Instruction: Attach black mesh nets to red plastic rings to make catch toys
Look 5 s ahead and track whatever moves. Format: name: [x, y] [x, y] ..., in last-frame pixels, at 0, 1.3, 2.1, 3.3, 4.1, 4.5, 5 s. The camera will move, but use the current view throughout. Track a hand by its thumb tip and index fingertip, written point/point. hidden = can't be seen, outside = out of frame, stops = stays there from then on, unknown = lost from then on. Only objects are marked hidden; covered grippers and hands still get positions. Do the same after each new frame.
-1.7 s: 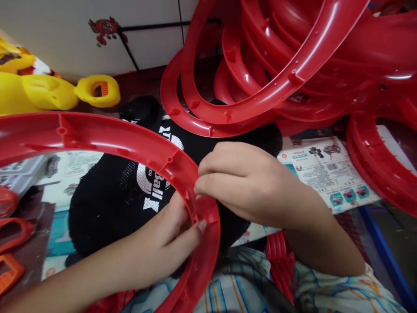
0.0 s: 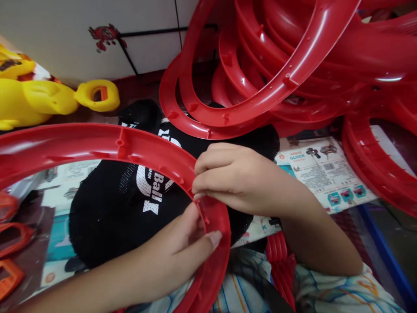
red plastic ring: [104, 230] [96, 218] [97, 225] [95, 231] [82, 222] [96, 221] [98, 226]
left hand: [218, 224]/[226, 204] [200, 204]/[201, 195] [203, 201]/[204, 182] [213, 220]/[224, 200] [207, 237]/[218, 210] [208, 251]/[218, 235] [214, 256]/[227, 227]
right hand: [198, 180]/[197, 193] [200, 179]/[207, 186] [194, 184]/[204, 190] [199, 184]/[201, 192] [198, 200]/[202, 203] [203, 203]/[209, 214] [205, 201]/[211, 207]

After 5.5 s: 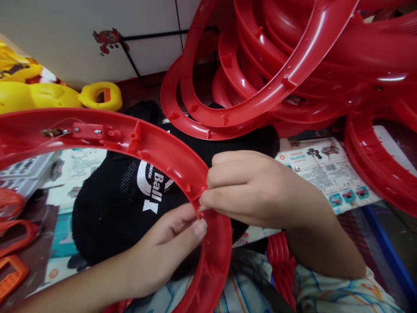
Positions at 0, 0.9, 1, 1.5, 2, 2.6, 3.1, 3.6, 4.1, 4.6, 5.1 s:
red plastic ring: [104, 222] [103, 221] [105, 218] [95, 226] [97, 224] [96, 223] [103, 222] [89, 227] [99, 224] [92, 229] [90, 227]
left hand: [208, 214]/[227, 208] [202, 217]/[206, 207] [203, 217]/[206, 207] [203, 230]/[210, 220] [213, 208]/[215, 202] [206, 228]/[211, 202] [212, 219]/[219, 209] [204, 215]/[206, 202] [212, 223]/[210, 220] [198, 200]/[195, 190] [205, 237]/[211, 223]
right hand: [204, 193]/[208, 201] [204, 194]/[210, 199] [204, 188]/[210, 195] [202, 181]/[201, 196] [196, 184]/[197, 191] [208, 182]/[211, 195] [204, 184]/[207, 193] [198, 182]/[201, 188] [196, 175]/[196, 187] [197, 172]/[201, 180] [196, 182]/[198, 190]

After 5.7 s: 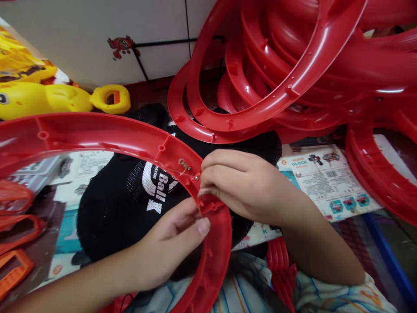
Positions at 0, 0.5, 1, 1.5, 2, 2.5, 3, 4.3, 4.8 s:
red plastic ring: [104, 223] [96, 226] [90, 229] [88, 231] [78, 226] [73, 228] [76, 230] [80, 216] [80, 210]
left hand: [212, 217]/[221, 206] [211, 212]/[213, 193] [210, 213]/[213, 193] [210, 219]/[216, 193] [202, 203]/[200, 188] [203, 199]/[203, 182] [205, 206]/[208, 188] [196, 199]/[202, 170] [197, 199]/[199, 180]
right hand: [204, 181]/[204, 191] [196, 184]/[202, 190] [196, 185]/[200, 190] [191, 189]/[195, 198] [203, 183]/[204, 187] [200, 184]/[200, 186] [195, 191]/[200, 195] [201, 186]/[202, 191] [195, 202]/[201, 205]

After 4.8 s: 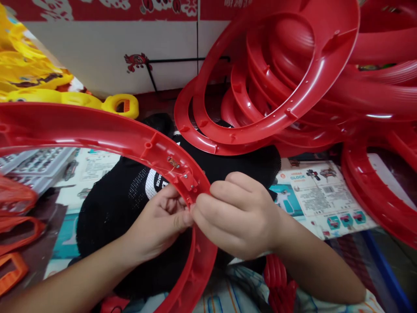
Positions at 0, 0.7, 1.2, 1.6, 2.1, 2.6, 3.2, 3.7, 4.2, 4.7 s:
red plastic ring: [94, 219] [98, 215] [93, 207] [88, 207] [87, 208] [84, 211] [9, 230] outside outside [33, 239]
black mesh net with white logo: [156, 187] [156, 187] [156, 187] [156, 187] [156, 187] [156, 187] [182, 204] [190, 214] hidden [345, 226]
left hand: [200, 212]/[201, 193] [209, 241]/[209, 216] [197, 218]/[200, 195] [192, 206]/[193, 190] [186, 200]/[185, 177] [186, 198]/[181, 176] [41, 118]/outside unknown
right hand: [198, 215]/[202, 218] [203, 214]/[197, 225] [209, 203]/[204, 210] [203, 205]/[178, 194] [199, 198]/[180, 185] [193, 216]/[172, 191] [189, 235]/[182, 205] [188, 209]/[182, 211] unknown

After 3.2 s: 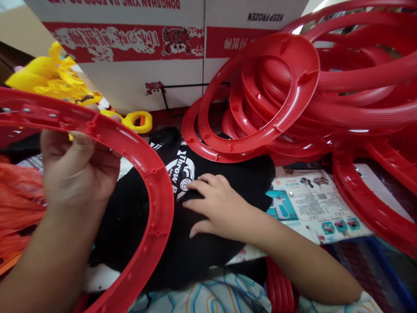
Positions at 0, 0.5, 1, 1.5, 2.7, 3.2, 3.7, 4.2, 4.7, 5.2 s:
red plastic ring: [65, 209] outside outside [70, 218] [186, 218] [191, 214] stops
black mesh net with white logo: [186, 204] [194, 210] [200, 223] [313, 211] [335, 233] hidden [193, 238] outside [189, 240] [187, 211]
left hand: [101, 131]/[79, 112] [83, 134]/[61, 105] [37, 132]/[45, 100] [57, 112]/[52, 98] [158, 170]/[154, 161] [165, 204]/[216, 256] [161, 203]/[170, 187] unknown
right hand: [191, 232]/[186, 204] [192, 206]/[186, 209] [270, 168]/[245, 183] [337, 125]/[289, 143] [304, 155]/[302, 121] unknown

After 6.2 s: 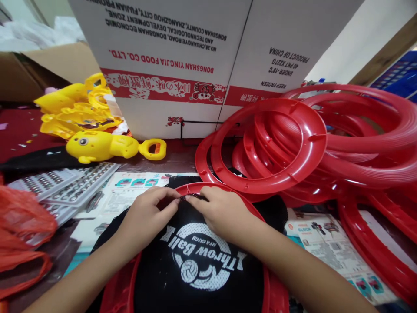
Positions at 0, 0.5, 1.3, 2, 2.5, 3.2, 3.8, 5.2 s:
black mesh net with white logo: [201, 256] [205, 262] [203, 256] [202, 259] [200, 258] [198, 259] [198, 259] [187, 265]
left hand: [179, 199]/[180, 198] [182, 196]/[182, 197] [175, 200]/[169, 208] [175, 199]/[171, 206] [173, 200]/[176, 201] [172, 203]/[190, 199] [167, 212]/[182, 205] [182, 202]/[178, 210]
right hand: [202, 206]/[187, 196] [204, 210]/[189, 200] [199, 213]/[184, 202] [199, 212]/[184, 201] [198, 205]/[192, 203] [199, 201]/[195, 201] [202, 193]/[198, 191] [197, 204]/[192, 207]

